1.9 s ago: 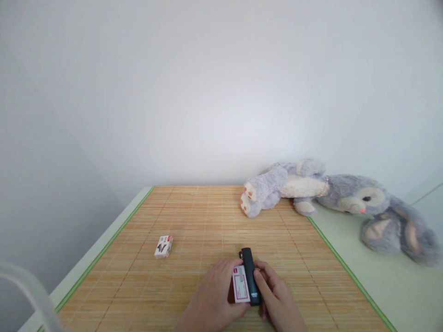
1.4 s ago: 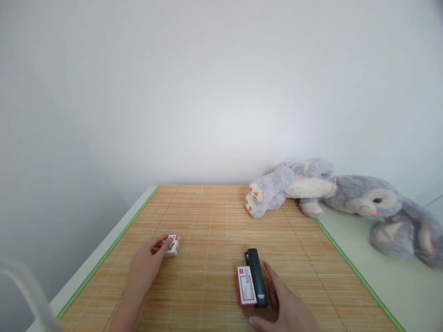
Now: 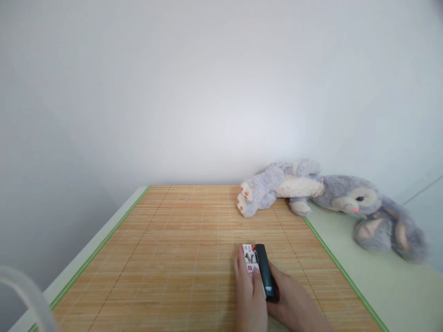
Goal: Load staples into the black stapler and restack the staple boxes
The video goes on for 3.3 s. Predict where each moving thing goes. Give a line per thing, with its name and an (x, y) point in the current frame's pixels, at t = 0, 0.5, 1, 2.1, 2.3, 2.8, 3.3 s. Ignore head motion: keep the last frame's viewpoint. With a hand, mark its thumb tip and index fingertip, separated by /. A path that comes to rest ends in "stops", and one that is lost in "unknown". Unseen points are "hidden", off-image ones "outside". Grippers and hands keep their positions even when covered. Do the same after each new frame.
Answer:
black stapler: (265, 271) (301, 262) stops
small white box with black picture: (251, 255) (283, 248) stops
small red and white staple box: (253, 269) (293, 272) stops
left hand: (252, 269)/(240, 249) (277, 263)/(266, 236) (293, 292)/(281, 246) (216, 278)/(208, 246) (215, 277)/(209, 246) stops
right hand: (265, 297)/(256, 260) (307, 293)/(296, 267) (307, 292)/(293, 263) (234, 276)/(242, 249) (232, 276)/(240, 250) unknown

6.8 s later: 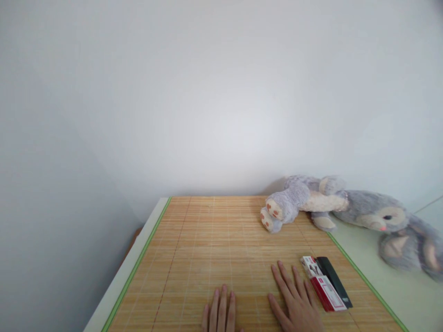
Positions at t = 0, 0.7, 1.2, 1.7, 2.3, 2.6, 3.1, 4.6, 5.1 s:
black stapler: (334, 281) (334, 281) (334, 281) (334, 281) (334, 281) (334, 281) (334, 281) (281, 283) (281, 284)
right hand: (273, 295)/(274, 267) (278, 296)/(275, 270) (285, 296)/(278, 271) (289, 299)/(279, 273) (293, 303)/(281, 275) (292, 303)/(280, 274) (299, 301)/(287, 277) (289, 292)/(288, 267) (287, 290)/(289, 267)

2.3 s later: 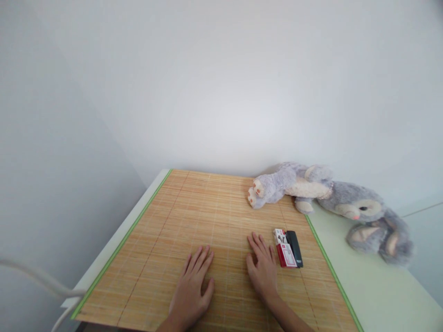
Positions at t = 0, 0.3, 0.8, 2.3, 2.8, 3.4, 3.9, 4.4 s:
black stapler: (294, 248) (294, 248) (294, 248) (250, 243) (250, 244) (253, 241) (261, 243) (260, 242)
small red and white staple box: (287, 255) (287, 255) (287, 255) (287, 255) (287, 255) (238, 248) (231, 245) (225, 241)
larger white, grey and red staple box: hidden hidden hidden hidden hidden (245, 248) (241, 246) (234, 247)
left hand: (207, 277)/(215, 252) (206, 277)/(214, 252) (218, 274)/(219, 254) unknown
right hand: (254, 256)/(250, 237) (253, 256)/(250, 237) (257, 253)/(253, 238) (251, 246)/(257, 232) (250, 245)/(258, 232) (251, 245)/(260, 232) (260, 245)/(268, 233) (260, 246)/(267, 233)

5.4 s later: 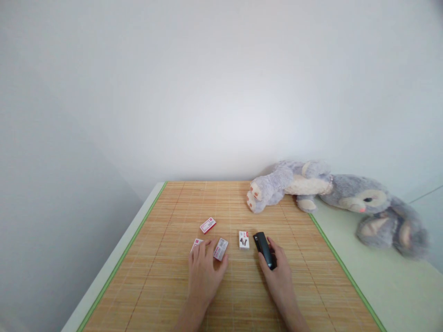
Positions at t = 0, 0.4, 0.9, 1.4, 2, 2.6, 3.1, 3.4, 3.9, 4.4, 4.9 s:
black stapler: (264, 250) (270, 263) (235, 249) (247, 246) stops
larger white, grey and red staple box: (221, 249) (230, 266) (236, 275) (234, 274) (239, 270) (236, 270) (229, 272) (229, 272) (228, 273) (239, 271) (236, 272)
left hand: (219, 253)/(217, 239) (225, 264)/(231, 262) (228, 275)/(230, 254) (231, 281)/(225, 254) (235, 281)/(234, 266) (229, 286)/(225, 259) (230, 284)/(224, 253) (229, 286)/(229, 268) (229, 283)/(228, 270) (231, 282)/(232, 266) (242, 281)/(233, 252)
right hand: (263, 253)/(268, 239) (273, 272)/(268, 256) (234, 252)/(231, 242) (273, 252)/(269, 248) (252, 264)/(252, 273) (244, 263)/(240, 250) (224, 249)/(224, 250) (235, 267)/(231, 268) (234, 275)/(230, 277) (253, 279)/(246, 271) (270, 253)/(261, 230)

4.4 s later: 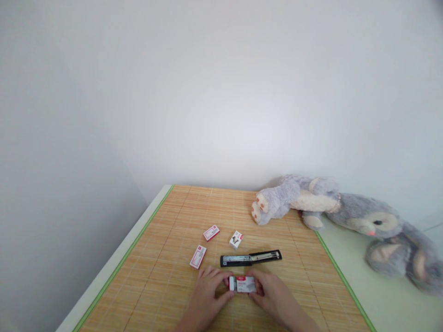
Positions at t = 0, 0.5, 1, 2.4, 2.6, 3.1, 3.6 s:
black stapler: (251, 258) (251, 259) (235, 256) (242, 242) (232, 247) (229, 262) (196, 256)
small white box with black picture: (236, 240) (236, 240) (236, 240) (231, 239) (220, 247) (220, 246) (190, 242)
small red and white staple box: (211, 232) (211, 232) (211, 232) (216, 240) (213, 240) (213, 240) (183, 238)
small red and white staple box: (198, 256) (198, 256) (198, 256) hidden (206, 253) hidden hidden
larger white, grey and red staple box: (242, 284) (239, 285) (239, 284) (214, 263) (215, 266) (213, 260) (186, 257)
left hand: (233, 295)/(235, 278) (244, 295)/(236, 263) (247, 297)/(238, 268) (214, 265)/(216, 240) (213, 268)/(217, 242) (213, 259)/(215, 241) (186, 257)/(187, 243)
right hand: (256, 295)/(249, 285) (274, 269)/(266, 243) (237, 261)/(241, 257) (240, 249)/(235, 236) (229, 252)/(224, 244) (231, 288)/(232, 258) (205, 276)/(197, 258)

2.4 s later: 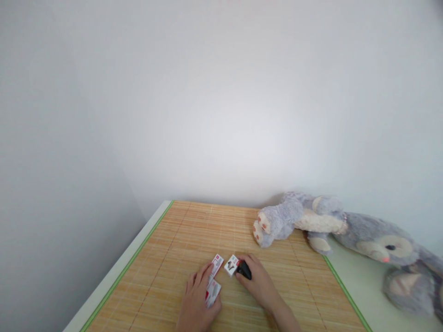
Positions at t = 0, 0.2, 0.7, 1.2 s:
black stapler: (244, 269) (233, 275) (230, 293) (193, 284)
small white box with black picture: (232, 265) (220, 274) (220, 273) (187, 266)
small red and white staple box: (216, 265) (212, 265) (212, 264) (180, 262)
larger white, grey and red staple box: (213, 293) (214, 297) (211, 290) (182, 285)
left hand: (213, 296)/(215, 265) (212, 300)/(216, 268) (212, 288)/(214, 267) (182, 286)/(184, 268)
right hand: (241, 277)/(236, 261) (229, 280)/(224, 270) (232, 328)/(232, 287) (202, 311)/(194, 287)

